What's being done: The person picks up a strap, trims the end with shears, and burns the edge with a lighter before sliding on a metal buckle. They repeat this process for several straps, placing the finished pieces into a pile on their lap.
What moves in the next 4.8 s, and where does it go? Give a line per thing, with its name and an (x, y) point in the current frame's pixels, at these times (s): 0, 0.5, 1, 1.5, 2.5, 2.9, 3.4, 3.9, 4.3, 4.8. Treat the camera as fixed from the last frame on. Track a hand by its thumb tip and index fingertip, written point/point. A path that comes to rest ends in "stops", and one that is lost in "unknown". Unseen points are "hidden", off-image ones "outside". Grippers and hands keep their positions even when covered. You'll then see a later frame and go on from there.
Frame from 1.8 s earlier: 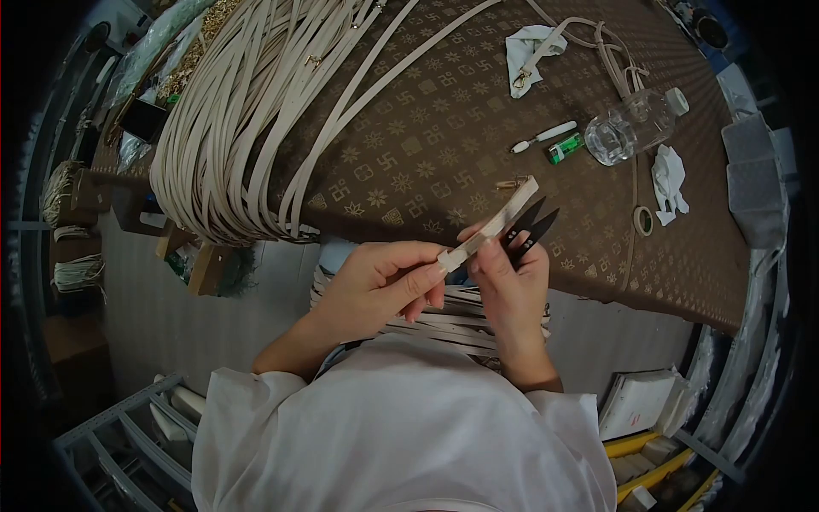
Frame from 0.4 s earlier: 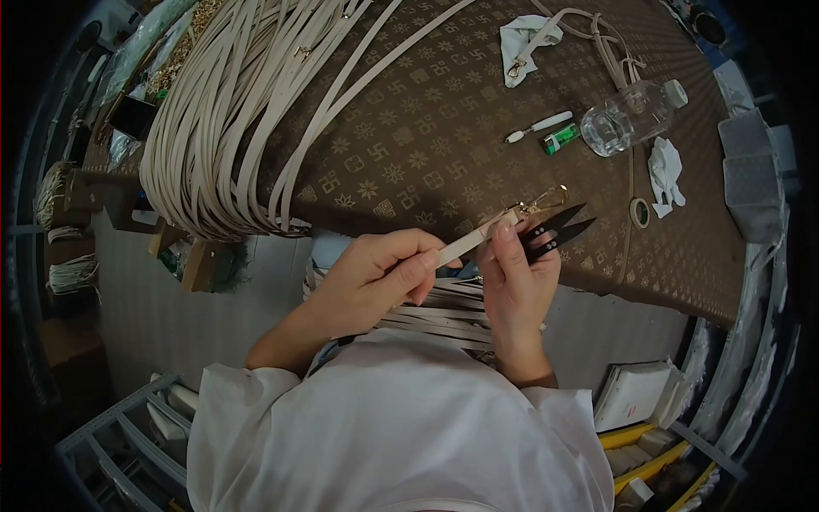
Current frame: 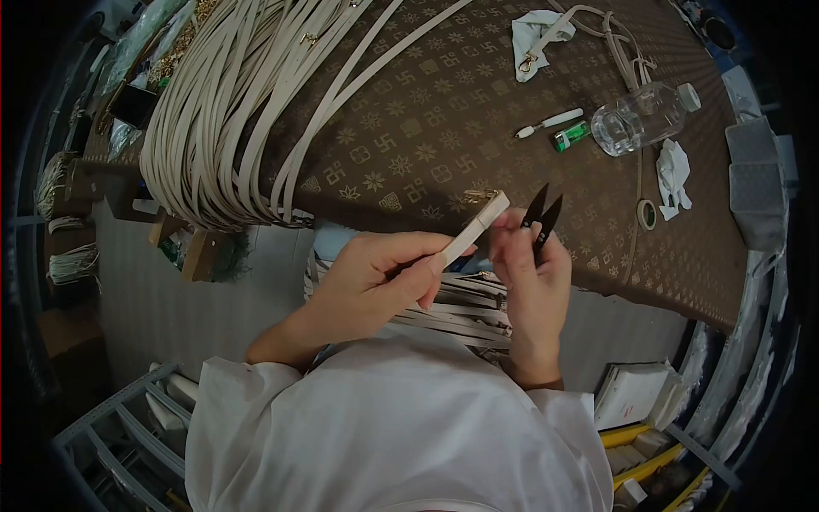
black thread shears: (539, 225) (476, 253) (470, 255) (469, 257) (656, 372) (637, 321) (488, 227) (524, 101) (448, 215) (461, 205)
beige strap with gold clasps: (466, 237) (462, 229) (459, 228) (460, 227) (475, 332) hidden hidden hidden hidden hidden
beige strap with gold clasps: (348, 70) (348, 70) (348, 70) (348, 70) (348, 70) (348, 70) (353, 36) (436, 172) (435, 157) (417, 140)
left hand: (440, 265)/(466, 257) (428, 264)/(456, 232) (422, 259)/(451, 229) (420, 254)/(451, 233) (340, 322)/(356, 312) (336, 240)/(335, 226) (329, 119)/(329, 122) (368, 256)/(383, 262) (373, 268)/(395, 275) (380, 262)/(414, 286)
right hand: (513, 231)/(501, 222) (472, 273)/(488, 232) (469, 271)/(483, 235) (472, 271)/(486, 235) (652, 363)/(641, 367) (628, 312)/(614, 314) (459, 223)/(439, 227) (496, 95)/(477, 115) (392, 229)/(402, 239) (417, 216)/(414, 228)

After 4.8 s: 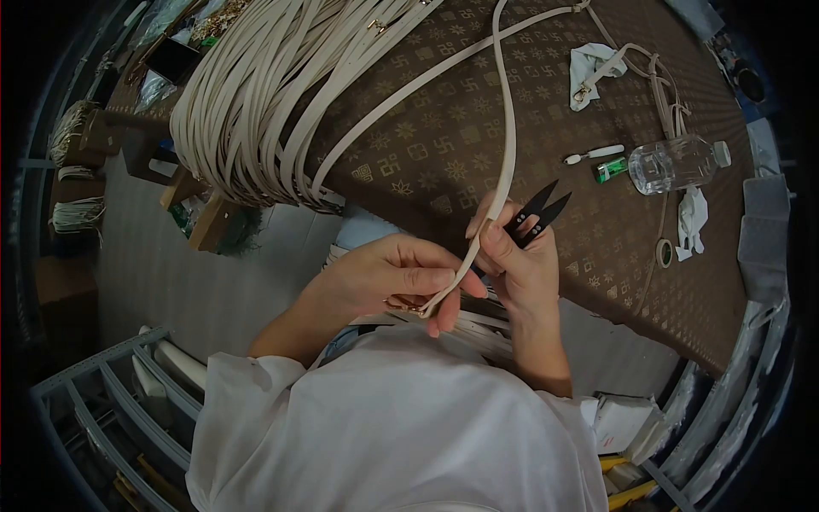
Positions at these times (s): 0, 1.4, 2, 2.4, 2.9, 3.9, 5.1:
black thread shears: (531, 221) (505, 277) (477, 271) (477, 271) (502, 266) (556, 198) (581, 219)
beige strap with gold clasps: (509, 154) (503, 173) (504, 180) (507, 178) (511, 176) (480, 148) (502, 224)
left hand: (444, 262)/(470, 290) (441, 260)/(457, 263) (444, 267)/(454, 268) unknown
right hand: (491, 224)/(481, 235) (488, 282)/(514, 230) (479, 287)/(491, 250) (479, 289)/(490, 251) (486, 259)/(492, 234) (534, 189)/(498, 189) (546, 201)/(542, 213)

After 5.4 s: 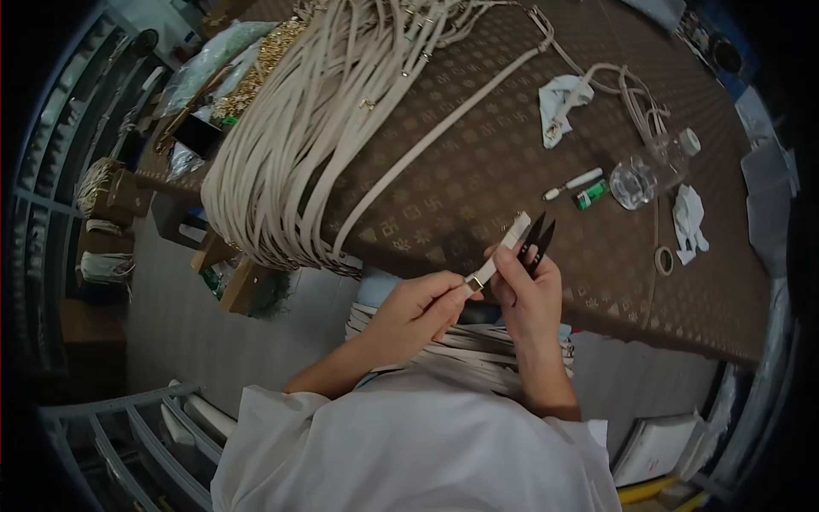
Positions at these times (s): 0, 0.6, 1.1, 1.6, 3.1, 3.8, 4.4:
black thread shears: (534, 244) (550, 261) (558, 273) (498, 298) (538, 291) (549, 291) (554, 281)
beige strap with gold clasps: (484, 275) (494, 284) (490, 275) (493, 272) (508, 293) (502, 298) (505, 292)
left hand: (463, 295)/(476, 300) (475, 303)/(487, 296) (470, 298)/(489, 288) (471, 299)/(490, 287) (483, 308)/(503, 309) (487, 307)/(498, 318) (486, 300)/(496, 288)
right hand: (502, 252)/(493, 256) (520, 257)/(502, 266) (527, 277)/(529, 262) (496, 314)/(513, 281) (513, 291)/(497, 287) (524, 284)/(509, 286) (532, 272)/(520, 271)

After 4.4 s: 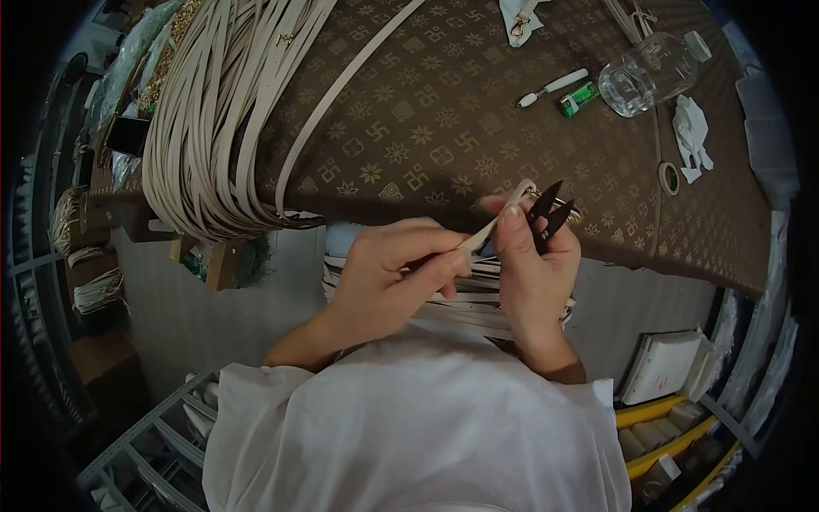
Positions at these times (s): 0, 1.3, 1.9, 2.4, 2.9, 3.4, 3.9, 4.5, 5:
black thread shears: (545, 220) (471, 253) (472, 252) (522, 225) (561, 209) hidden hidden hidden (541, 198)
beige strap with gold clasps: (477, 239) (448, 226) (451, 222) (461, 239) (483, 245) (440, 322) (403, 301) hidden hidden
beige strap with gold clasps: (340, 83) (340, 83) (340, 83) (340, 83) (340, 83) (340, 83) (340, 83) (340, 83) (325, 41)
left hand: (453, 252)/(465, 235) (432, 256)/(447, 251) (432, 255)/(449, 254) (442, 262)/(463, 255) (458, 269)/(480, 265) (380, 306)/(392, 302) (374, 320)/(366, 312) (294, 135)/(282, 128) (321, 133)/(313, 129)
right hand: (512, 209)/(495, 209) (471, 269)/(487, 228) (476, 268)/(491, 227) (470, 229)/(462, 225) (520, 204)/(513, 223) (682, 200)/(669, 194) (604, 135)/(585, 133) (552, 146)/(537, 145) (501, 145)/(489, 145)

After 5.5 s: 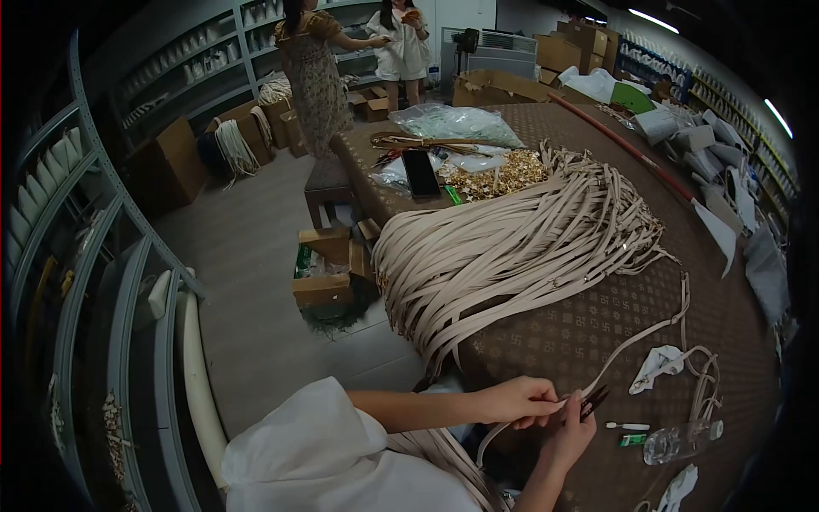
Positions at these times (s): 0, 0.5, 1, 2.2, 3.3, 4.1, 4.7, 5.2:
black thread shears: (590, 404) (604, 377) (575, 405) (565, 435) (545, 419) (553, 432) (547, 465) (525, 458)
beige strap with gold clasps: (601, 375) (569, 385) (592, 366) (579, 400) (581, 359) (574, 369) (576, 399) (563, 410)
left hand: (554, 408)/(547, 415) (474, 416)/(466, 429) (514, 422)/(512, 434) (509, 451)/(515, 447) (516, 425)/(510, 435) (511, 419)/(506, 431) (514, 437)/(511, 445) (513, 447)/(515, 450)
right hand: (583, 392)/(572, 399) (600, 367)/(587, 375) (557, 394)/(547, 404) (544, 428)/(533, 434) (534, 410)/(527, 420) (539, 425)/(531, 426) (539, 464)/(554, 449) (519, 468)/(542, 452)

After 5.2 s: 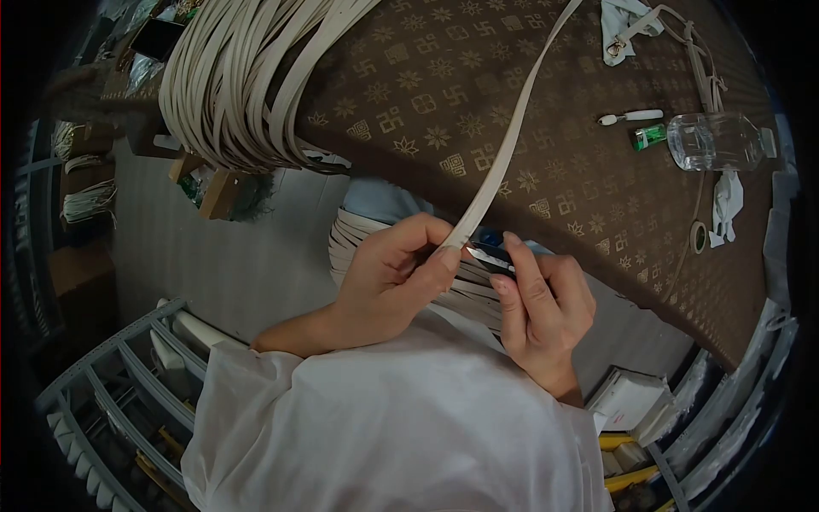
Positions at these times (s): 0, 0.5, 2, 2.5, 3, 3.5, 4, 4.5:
black thread shears: (493, 257) (487, 258) (521, 254) (515, 235) (637, 64) (617, 106) (593, 150) (619, 218)
beige strap with gold clasps: (512, 134) (509, 142) (511, 141) (508, 147) (487, 154) (453, 187) (486, 215) (514, 232)
left hand: (454, 257)/(464, 257) (452, 257)/(458, 261) (453, 262)/(471, 256) (454, 274)/(476, 265) (327, 297)/(328, 300) (463, 63)/(488, 79) (424, 274)/(442, 281) (465, 258)/(484, 258)
right hand: (494, 278)/(515, 236) (489, 279)/(503, 237) (506, 265)/(524, 227) (482, 245)/(478, 237) (609, 50)/(589, 60) (417, 284)/(409, 289) (565, 138)/(524, 141) (580, 195)/(549, 200)

